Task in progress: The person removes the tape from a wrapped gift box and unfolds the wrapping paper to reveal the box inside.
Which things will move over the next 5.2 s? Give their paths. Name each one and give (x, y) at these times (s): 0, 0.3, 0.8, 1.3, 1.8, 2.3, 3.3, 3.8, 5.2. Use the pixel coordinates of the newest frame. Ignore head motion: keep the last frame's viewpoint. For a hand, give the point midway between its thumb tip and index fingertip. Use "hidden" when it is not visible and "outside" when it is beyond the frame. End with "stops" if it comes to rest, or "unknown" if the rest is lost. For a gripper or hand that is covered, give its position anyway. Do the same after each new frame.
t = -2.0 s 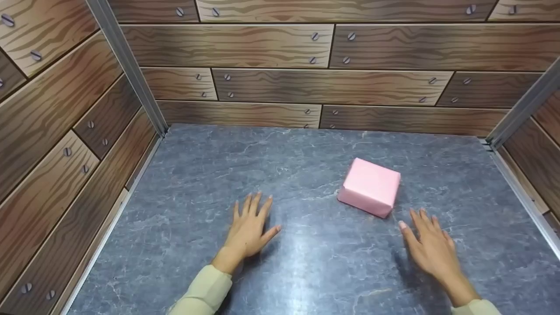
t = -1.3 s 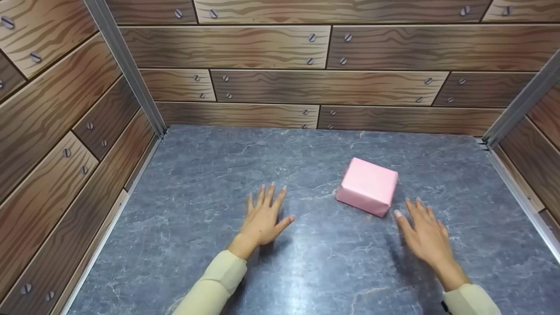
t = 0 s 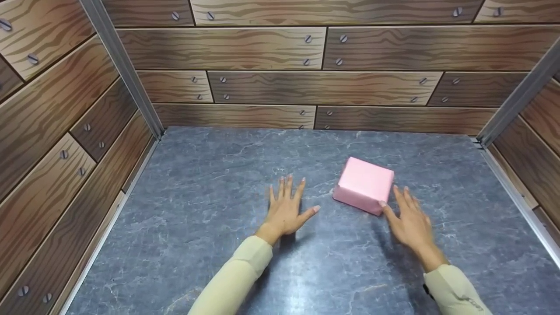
pink wrapped gift box: (364, 186) (364, 186) (364, 186) (365, 185) (365, 184) (363, 185) (345, 192) (334, 200) (321, 210)
left hand: (318, 195) (324, 191) (331, 189) (342, 187) (349, 189) (350, 192) (332, 199) (321, 209) (309, 217)
right hand: (394, 196) (393, 195) (391, 191) (390, 193) (389, 194) (388, 193) (370, 200) (358, 207) (347, 214)

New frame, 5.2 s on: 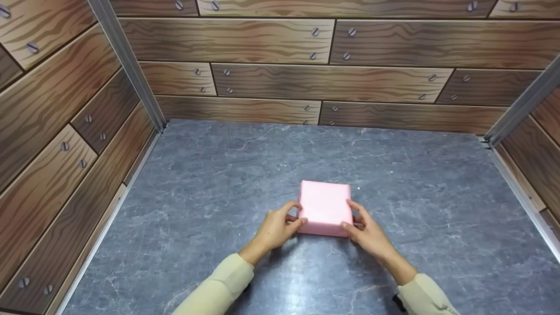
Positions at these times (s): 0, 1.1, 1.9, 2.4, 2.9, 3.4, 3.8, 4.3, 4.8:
pink wrapped gift box: (325, 208) (325, 209) (325, 210) (325, 210) (324, 216) stops
left hand: (312, 215) (315, 198) (315, 197) (315, 202) (315, 197) (316, 200) (316, 206) (314, 212) (314, 211)
right hand: (351, 213) (351, 203) (350, 201) (349, 205) (347, 204) (348, 206) (348, 212) stops

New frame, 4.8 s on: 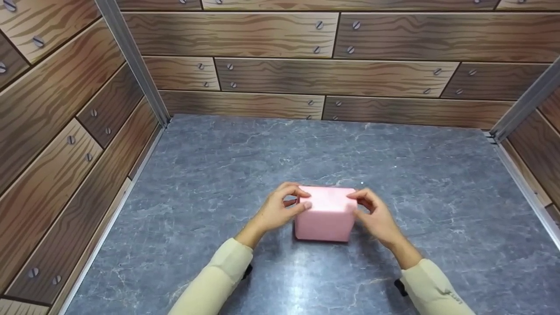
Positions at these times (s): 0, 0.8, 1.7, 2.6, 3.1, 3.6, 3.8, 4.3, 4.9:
left hand: (317, 204) (320, 208) (322, 215) (319, 218) (320, 231) (315, 236) (315, 236) (322, 226) (322, 227)
right hand: (354, 205) (350, 212) (348, 214) (347, 219) (346, 234) (342, 240) (342, 240) (339, 226) (336, 214)

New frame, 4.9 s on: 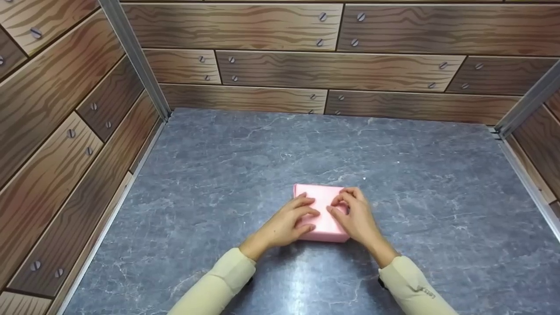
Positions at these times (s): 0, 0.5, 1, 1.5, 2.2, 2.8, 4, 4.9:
right hand: (337, 210) (342, 206) (355, 203) (350, 207) (343, 216) (344, 212) (345, 210) (345, 206)

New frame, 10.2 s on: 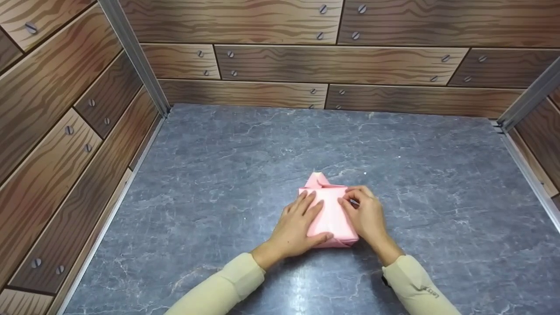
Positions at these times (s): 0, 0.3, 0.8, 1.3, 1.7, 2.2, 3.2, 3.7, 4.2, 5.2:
right hand: (347, 203) (348, 202) (351, 201) (353, 199) (353, 203) (353, 202) (367, 204) (371, 204) (373, 199) (351, 202)

